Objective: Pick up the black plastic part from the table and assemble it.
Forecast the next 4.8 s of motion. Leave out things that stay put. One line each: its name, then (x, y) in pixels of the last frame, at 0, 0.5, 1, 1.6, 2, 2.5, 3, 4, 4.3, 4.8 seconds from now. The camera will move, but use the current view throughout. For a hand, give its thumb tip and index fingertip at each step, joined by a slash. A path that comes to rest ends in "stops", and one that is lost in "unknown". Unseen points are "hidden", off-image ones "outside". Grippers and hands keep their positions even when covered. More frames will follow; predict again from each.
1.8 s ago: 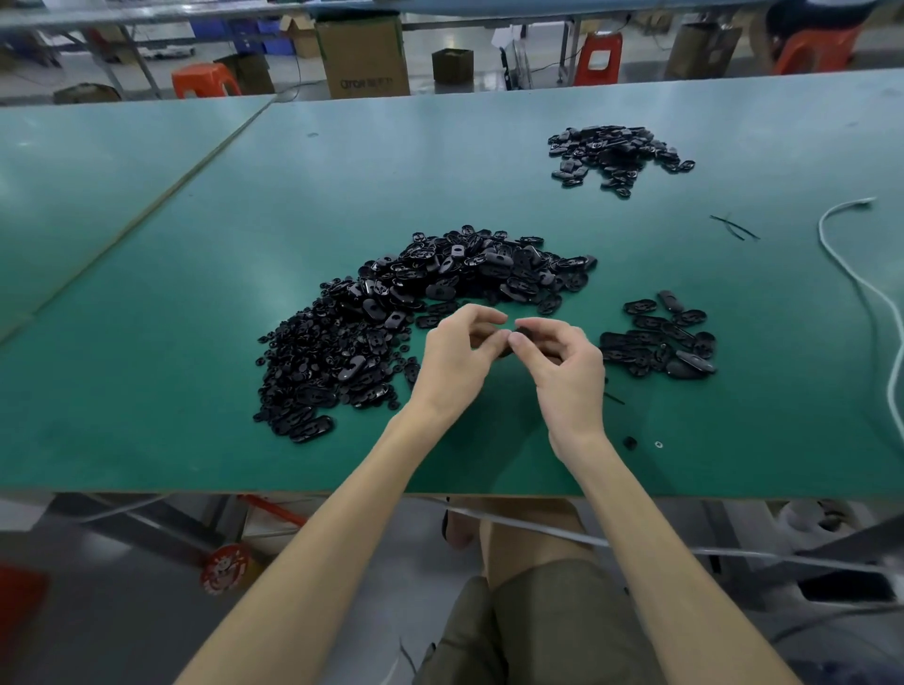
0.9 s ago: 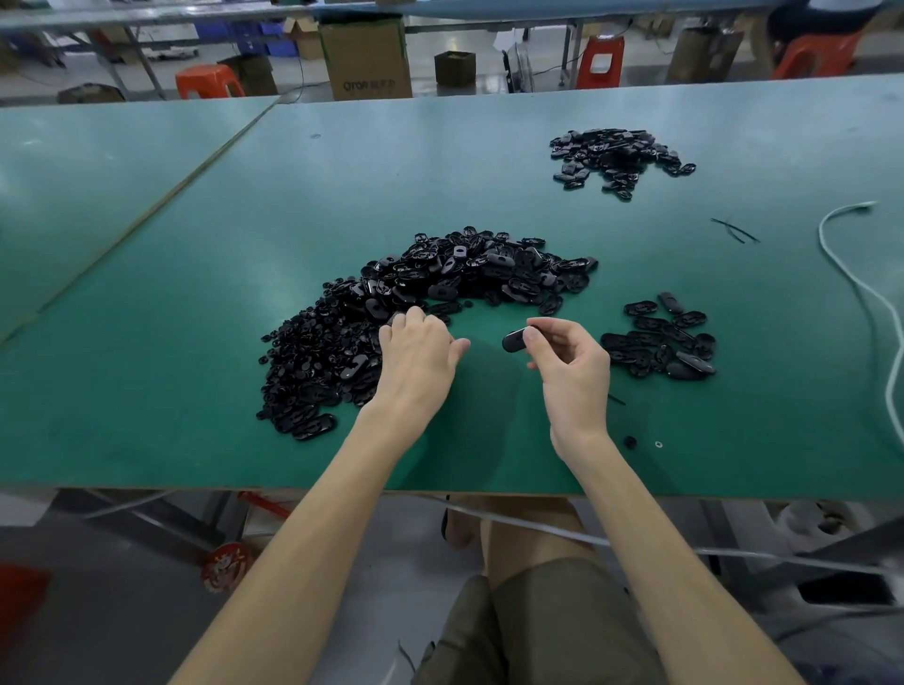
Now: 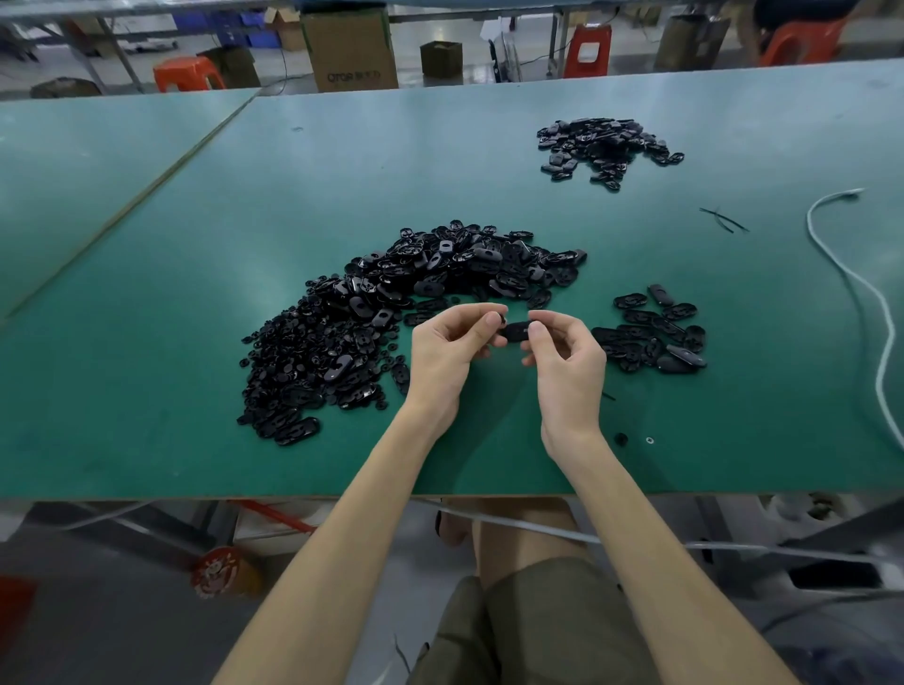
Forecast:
black oval plastic part: (517, 332) (516, 331) (529, 338) (534, 341) (529, 339) (527, 339) (533, 345) (526, 344) (516, 331) (516, 329)
left hand: (496, 322)/(502, 314) (498, 328)/(504, 320) (516, 337)/(516, 331) (520, 334)/(525, 332) (505, 342)/(515, 341) (498, 342)/(507, 339) (507, 348)/(517, 347) (522, 336)/(520, 338) (526, 342)/(520, 330) (524, 341)/(523, 330)
right hand: (538, 327)/(533, 317) (538, 326)/(531, 316) (540, 314)/(540, 321) (545, 308)/(539, 326) (541, 310)/(533, 328) (540, 311)/(533, 327) (535, 313)/(533, 330) (538, 326)/(535, 316) stops

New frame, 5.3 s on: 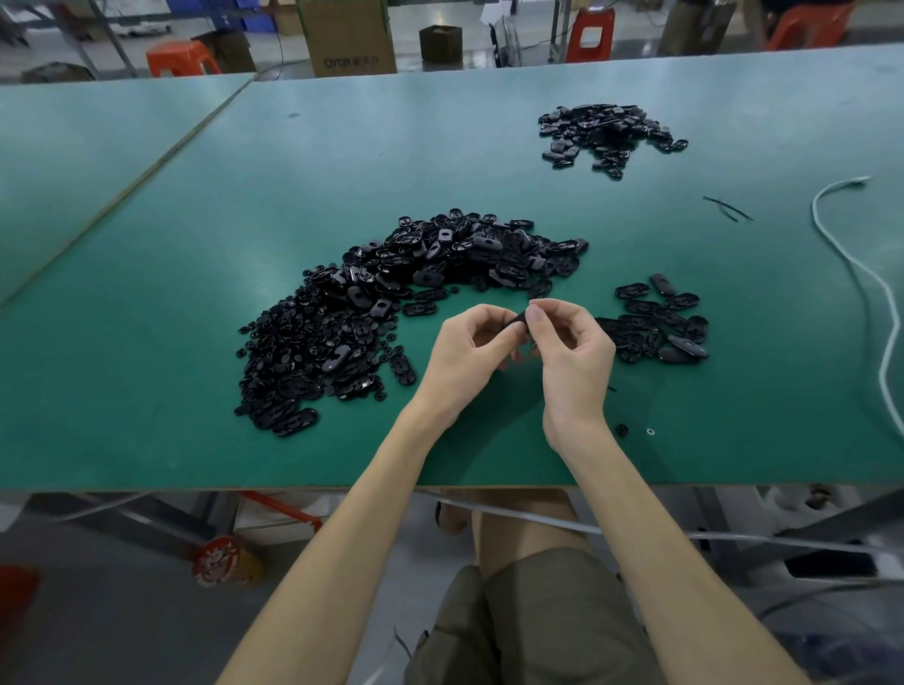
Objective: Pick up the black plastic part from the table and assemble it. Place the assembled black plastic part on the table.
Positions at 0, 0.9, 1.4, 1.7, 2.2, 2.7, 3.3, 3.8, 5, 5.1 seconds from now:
left hand: (519, 328)/(517, 331) (516, 329)/(517, 333) (514, 331)/(517, 333) (511, 333)/(513, 333) (507, 332)/(510, 332) (514, 330)/(518, 330) (509, 317)/(514, 316) (635, 297)/(632, 285) (496, 317)/(500, 316) (471, 311)/(476, 311)
right hand: (534, 310)/(533, 307) (532, 311)/(535, 308) (528, 312)/(532, 311) (525, 316)/(529, 312) (521, 319)/(525, 312) (535, 312)/(536, 309) (545, 310)/(535, 309) (579, 327)/(558, 324) (517, 322)/(515, 315) (521, 321)/(521, 315)

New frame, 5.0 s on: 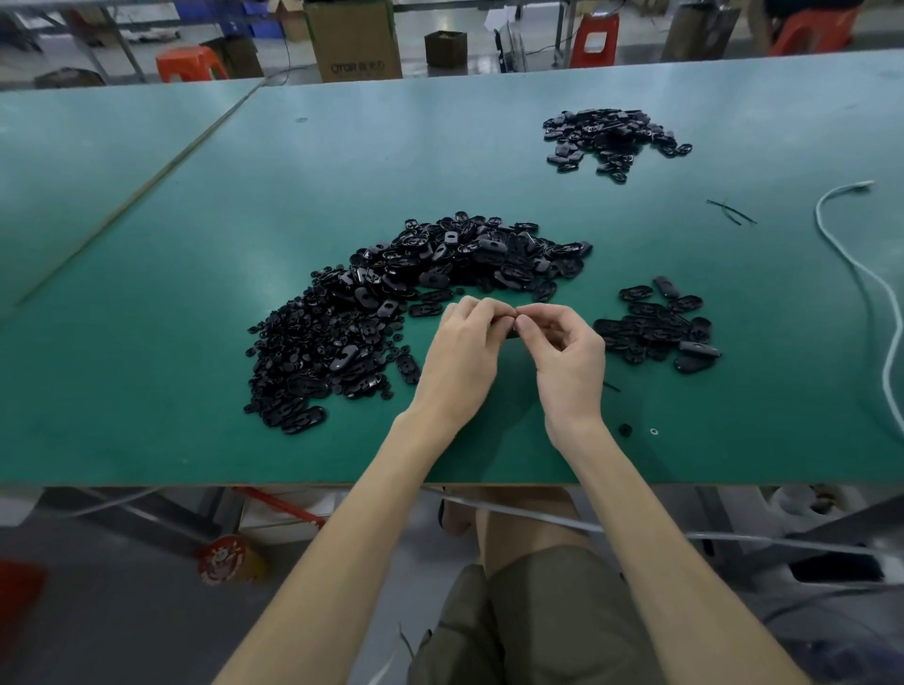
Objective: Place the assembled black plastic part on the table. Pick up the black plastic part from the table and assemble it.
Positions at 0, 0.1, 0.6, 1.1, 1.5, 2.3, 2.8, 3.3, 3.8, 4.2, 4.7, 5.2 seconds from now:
black oval plastic part: (513, 328) (511, 328) (513, 328) (514, 328) (514, 327) (519, 320) (527, 318) (531, 315) (523, 313) (519, 307) stops
left hand: (501, 317)/(504, 317) (476, 311)/(481, 311) (455, 322)/(455, 328) (466, 295)/(487, 306) (461, 293)/(482, 303) (493, 306)/(492, 306) (499, 311)/(499, 310) (524, 321)/(521, 318) (522, 317)/(504, 318) (518, 313)/(502, 303) (517, 318)/(501, 305) (516, 311)/(512, 298)
right hand: (522, 322)/(520, 316) (526, 321)/(526, 315) (529, 318)/(530, 313) (532, 316)/(532, 311) (533, 317)/(532, 312) (536, 319)/(536, 310) (542, 323)/(544, 305) (537, 325)/(539, 305) (534, 323)/(535, 308) (527, 321)/(534, 303) (529, 322)/(532, 304) (519, 322)/(528, 313)

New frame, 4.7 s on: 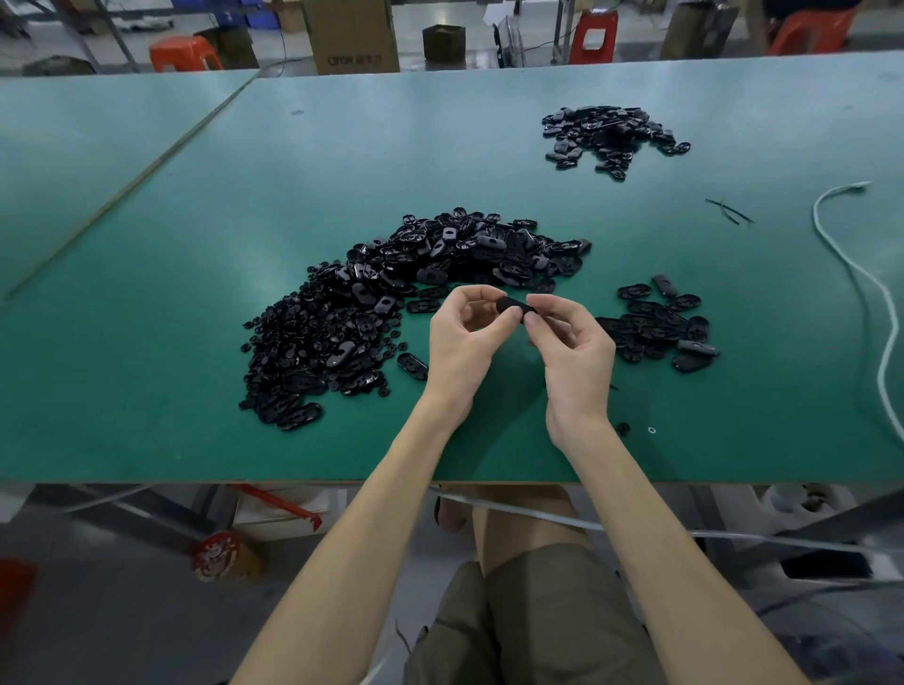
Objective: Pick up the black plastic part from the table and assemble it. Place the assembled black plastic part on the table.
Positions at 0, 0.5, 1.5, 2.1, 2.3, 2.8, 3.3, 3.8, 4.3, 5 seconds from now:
left hand: (515, 315)/(500, 303) (515, 309)/(511, 295) (524, 321)/(527, 307) (512, 328)/(517, 315) (521, 322)/(521, 308) (520, 320)/(521, 307) (628, 304)/(636, 287) (503, 281)/(516, 268) (504, 296)/(509, 290) (494, 307)/(493, 302)
right hand: (528, 320)/(531, 302) (517, 319)/(527, 311) (543, 308)/(538, 316) (527, 318)/(526, 319) (542, 311)/(538, 316) (541, 309)/(535, 314) (581, 320)/(556, 313) (530, 315)/(511, 326) (533, 315)/(512, 319) (517, 321)/(516, 311)

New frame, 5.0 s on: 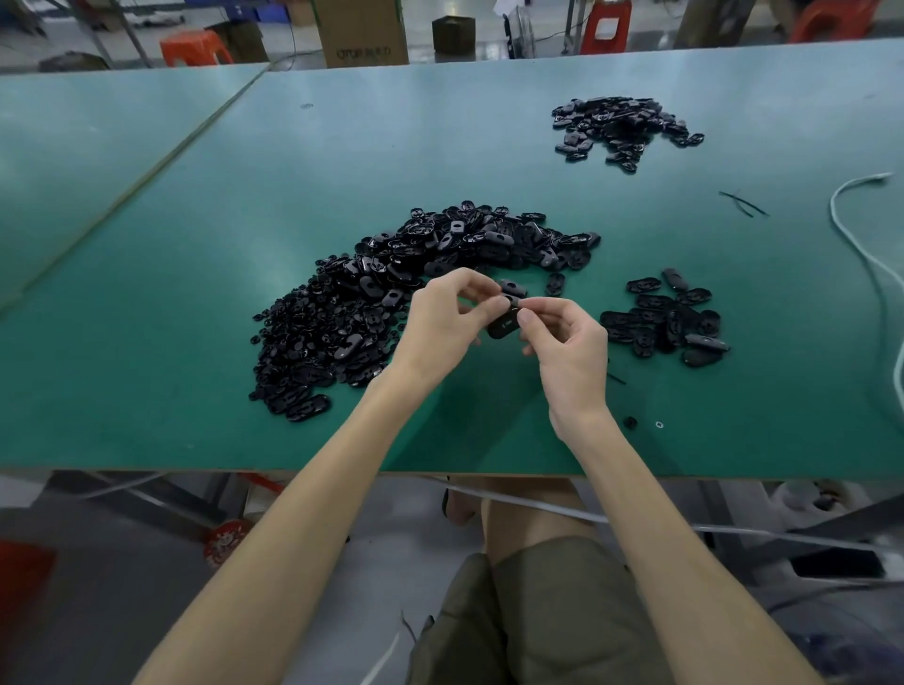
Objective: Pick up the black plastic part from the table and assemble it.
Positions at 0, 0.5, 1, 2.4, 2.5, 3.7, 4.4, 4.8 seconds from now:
black oval plastic shell: (504, 323) (505, 329) (513, 319) (518, 300) (515, 298) (531, 295) stops
left hand: (500, 301)/(499, 296) (399, 309)/(401, 303) (507, 294)/(513, 292) (503, 306)/(511, 291) (504, 305)/(510, 288) (518, 313)/(518, 297) (521, 309)/(516, 301) (515, 305)/(514, 299)

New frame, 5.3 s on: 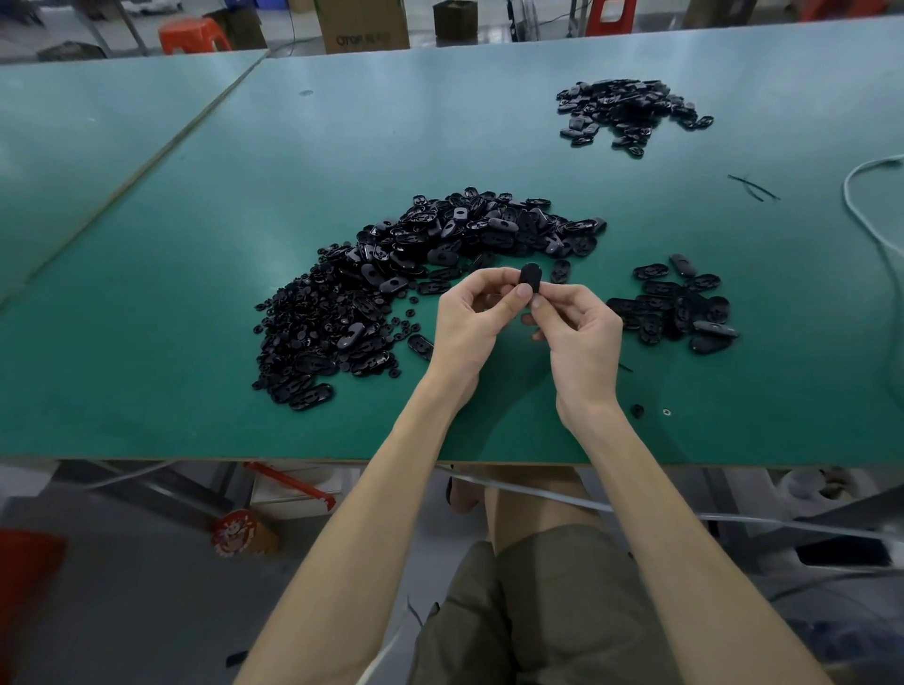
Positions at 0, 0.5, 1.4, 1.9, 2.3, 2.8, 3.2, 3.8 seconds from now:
black oval plastic shell: (531, 280) (529, 278) (526, 277) (530, 275) (530, 286) (519, 279) (488, 278) (531, 288)
left hand: (525, 294)/(523, 284) (519, 290)/(522, 287) (516, 288)/(520, 284) (522, 285)/(526, 288) (523, 299)/(524, 296) (517, 280)/(521, 279) (484, 280)/(496, 273) (523, 298)/(526, 293)
right hand: (532, 298)/(533, 290) (531, 299)/(532, 293) (527, 299)/(532, 293) (529, 296)/(531, 293) (537, 288)/(544, 274) (521, 300)/(530, 304) (530, 296)/(535, 293) (542, 290)/(542, 292)

